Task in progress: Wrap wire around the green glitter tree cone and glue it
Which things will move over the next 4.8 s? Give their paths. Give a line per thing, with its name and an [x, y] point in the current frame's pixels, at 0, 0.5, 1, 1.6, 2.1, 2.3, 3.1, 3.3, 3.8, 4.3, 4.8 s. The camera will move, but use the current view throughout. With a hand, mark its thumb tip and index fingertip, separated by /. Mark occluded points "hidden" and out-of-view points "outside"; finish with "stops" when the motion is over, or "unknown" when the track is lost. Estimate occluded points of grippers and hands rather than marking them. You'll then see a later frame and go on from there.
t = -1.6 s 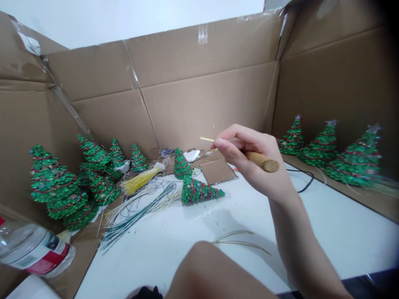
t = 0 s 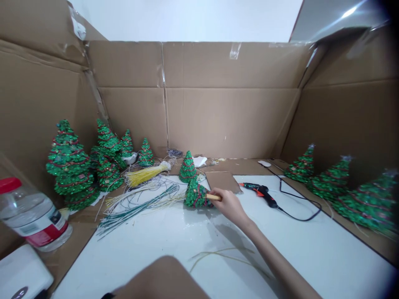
green glitter tree cone: [197, 195] [196, 194] [197, 196] [204, 195] [203, 196] [203, 196] [205, 201] [210, 200] [206, 198] stops
wooden-handled tool: [213, 197] [207, 203] [202, 205] [203, 205] [204, 202] [202, 204] [214, 196] [221, 193] [215, 193] [222, 188] [218, 193]
right hand: [215, 200]/[208, 201] [210, 201]/[207, 202] [206, 198]/[206, 199] [206, 199]/[205, 198] [207, 199]/[205, 198] [206, 199]/[204, 199] [220, 198]/[215, 198] [226, 197]/[221, 197] [222, 194]/[211, 186] [223, 187]/[218, 186] [217, 185]/[217, 190]

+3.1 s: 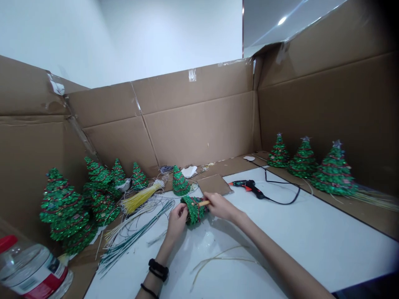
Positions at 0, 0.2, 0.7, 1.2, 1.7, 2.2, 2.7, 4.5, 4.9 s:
wooden-handled tool: [203, 203] [209, 199] [203, 201] [209, 194] [207, 200] [207, 203] [206, 202] [202, 205] [237, 178]
right hand: [209, 204]/[205, 205] [214, 201]/[209, 203] [210, 200]/[199, 195] [210, 192]/[206, 193] [204, 192]/[206, 197] [204, 193]/[206, 197] [205, 194]/[206, 198] [199, 200]/[202, 205] [238, 180]/[238, 178]

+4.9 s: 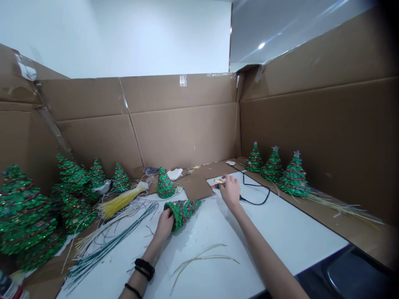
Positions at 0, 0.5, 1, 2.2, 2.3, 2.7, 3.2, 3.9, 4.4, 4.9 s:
wooden-handled tool: [219, 181] [228, 191] [225, 184] [205, 199] [205, 199] [205, 199] [218, 188] [231, 191] [208, 189] [193, 206]
black and orange glue gun: [219, 186] [230, 187] [219, 174] [194, 195] [194, 194] [194, 195] [207, 182] [230, 187] stops
right hand: [221, 183]/[221, 182] [227, 191]/[235, 189] [219, 181]/[222, 177] [205, 200]/[198, 192] [205, 200]/[198, 192] [204, 199]/[198, 192] [211, 188]/[211, 182] [231, 192]/[236, 189] [203, 188]/[202, 186] [183, 206]/[179, 205]

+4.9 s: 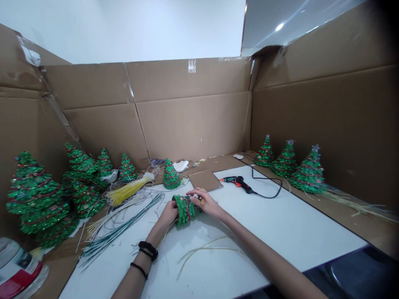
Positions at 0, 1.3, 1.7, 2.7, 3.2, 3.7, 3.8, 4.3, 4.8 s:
wooden-handled tool: [199, 198] [199, 200] [200, 199] [200, 199] [222, 189] [215, 190] [214, 191] [214, 190] [203, 183]
left hand: [188, 209]/[189, 210] [187, 211]/[190, 206] [188, 209]/[189, 206] [190, 210]/[191, 208] [188, 210]/[190, 206] [191, 209]/[192, 205] [191, 208]/[192, 206] [191, 206]/[192, 206] [178, 197]/[186, 204]
right hand: [189, 197]/[186, 196] [188, 199]/[187, 197] [189, 200]/[188, 197] [190, 198]/[188, 197] [211, 179]/[203, 189] [204, 183]/[203, 200] [202, 184]/[201, 201] [200, 184]/[198, 202] [191, 183]/[194, 199]

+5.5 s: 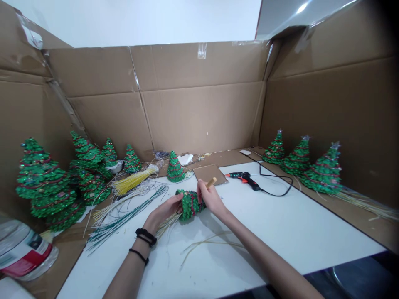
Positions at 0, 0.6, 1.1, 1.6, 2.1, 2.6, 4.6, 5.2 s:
wooden-handled tool: [211, 183] [212, 186] [212, 187] [229, 190] [183, 253] [221, 194] [217, 183] [222, 182]
gold wire strand: [213, 243] [213, 243] [213, 243] [213, 243] [206, 235] [201, 196] [190, 198] [197, 194]
right hand: [199, 179]/[201, 196] [199, 181]/[200, 199] [199, 182]/[201, 199] [214, 176]/[206, 187] [187, 251]/[186, 246] [204, 181]/[203, 186] [200, 185]/[199, 189] [205, 178]/[204, 183]

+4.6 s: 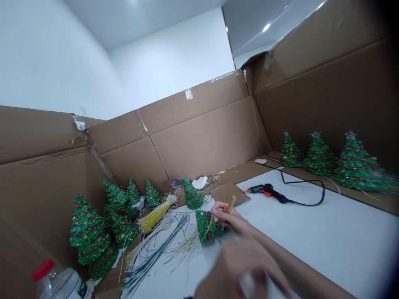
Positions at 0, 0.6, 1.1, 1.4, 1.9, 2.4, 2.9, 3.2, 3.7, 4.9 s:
wooden-handled tool: [231, 204] [235, 202] [242, 198] [255, 191] [242, 209] [226, 230] [223, 235] [222, 234] [221, 237] [228, 201]
gold wire strand: [210, 224] [215, 220] [227, 217] [234, 214] [226, 207] [212, 225] [210, 227] [209, 228] [208, 227] hidden
right hand: [214, 210]/[216, 214] [217, 201]/[219, 206] [226, 195]/[226, 193] [238, 188]/[236, 186] [237, 189]/[237, 179] [214, 217]/[214, 221] [212, 219]/[214, 224] [212, 220]/[214, 224] [212, 222]/[212, 226] [231, 201]/[224, 199]

